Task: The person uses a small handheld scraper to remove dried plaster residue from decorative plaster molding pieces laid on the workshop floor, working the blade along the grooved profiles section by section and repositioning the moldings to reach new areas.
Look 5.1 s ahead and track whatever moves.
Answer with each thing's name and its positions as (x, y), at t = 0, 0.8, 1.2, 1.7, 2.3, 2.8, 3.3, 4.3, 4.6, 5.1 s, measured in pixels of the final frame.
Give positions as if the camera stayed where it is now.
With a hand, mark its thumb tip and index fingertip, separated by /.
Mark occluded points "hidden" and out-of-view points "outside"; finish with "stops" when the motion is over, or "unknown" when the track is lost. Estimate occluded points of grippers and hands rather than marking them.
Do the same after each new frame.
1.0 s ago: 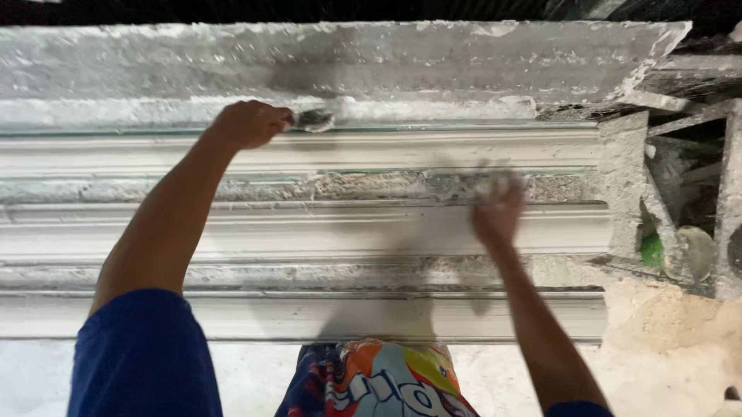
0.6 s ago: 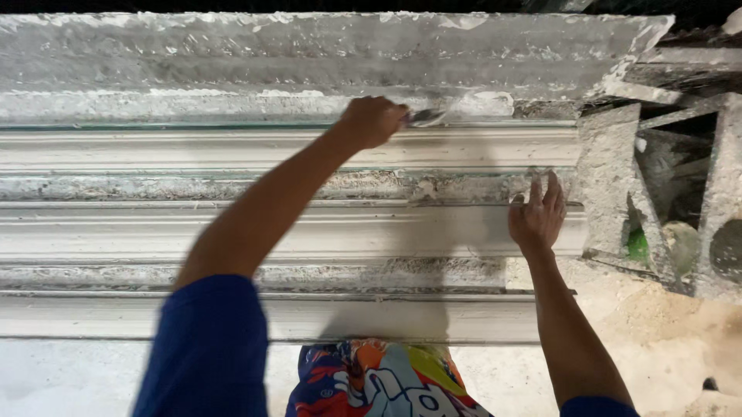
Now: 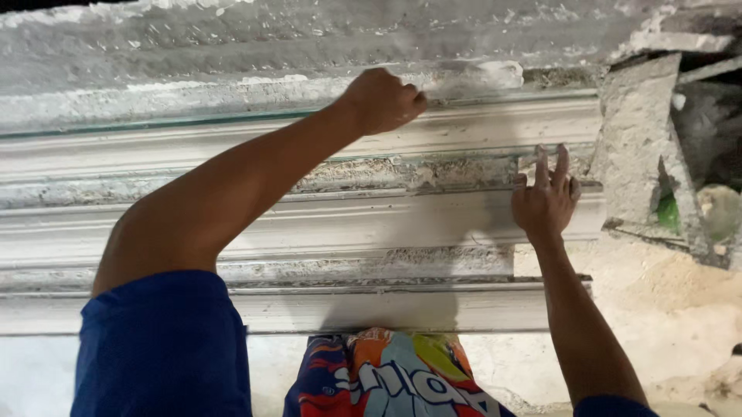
small metal scraper: (422, 100) (406, 99) (526, 95) (599, 97) (510, 74) (607, 90) (559, 76) (104, 377) (83, 380) outside
left hand: (407, 108)/(406, 100) (392, 112)/(389, 99) (502, 97)/(499, 92) (568, 102)/(554, 107) (486, 88)/(487, 84) (585, 94)/(579, 93) (538, 97)/(541, 88) (120, 386)/(118, 380) (90, 380)/(96, 371) outside
right hand: (522, 177)/(543, 150) (516, 172)/(538, 143) (518, 173)/(541, 144) (519, 175)/(539, 148) (517, 172)/(535, 145) (515, 173)/(534, 144) (522, 171)/(537, 142) (162, 280)/(173, 278) (105, 299)/(107, 282) outside

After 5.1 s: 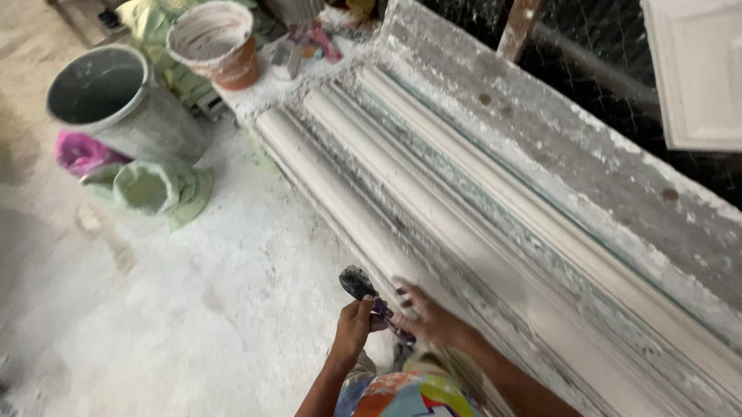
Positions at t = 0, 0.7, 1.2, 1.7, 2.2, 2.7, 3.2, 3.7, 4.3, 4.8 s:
small metal scraper: (369, 298) (401, 147) (405, 156) (383, 144) (376, 134) (372, 131) (367, 107) (399, 135) (403, 139) (426, 159)
left hand: (368, 295)/(382, 304) (382, 138)/(389, 123) (396, 147)/(396, 149) (377, 141)/(380, 142) (368, 130)/(372, 129) (362, 142)/(367, 136) (353, 98)/(362, 101) (388, 127)/(387, 132) (393, 127)/(395, 136) (419, 148)/(420, 156)
right hand: (398, 320)/(399, 285) (399, 161)/(408, 149) (404, 155)/(411, 155) (382, 142)/(387, 140) (376, 135)/(379, 135) (376, 183)/(386, 166) (482, 242)/(498, 239) stops

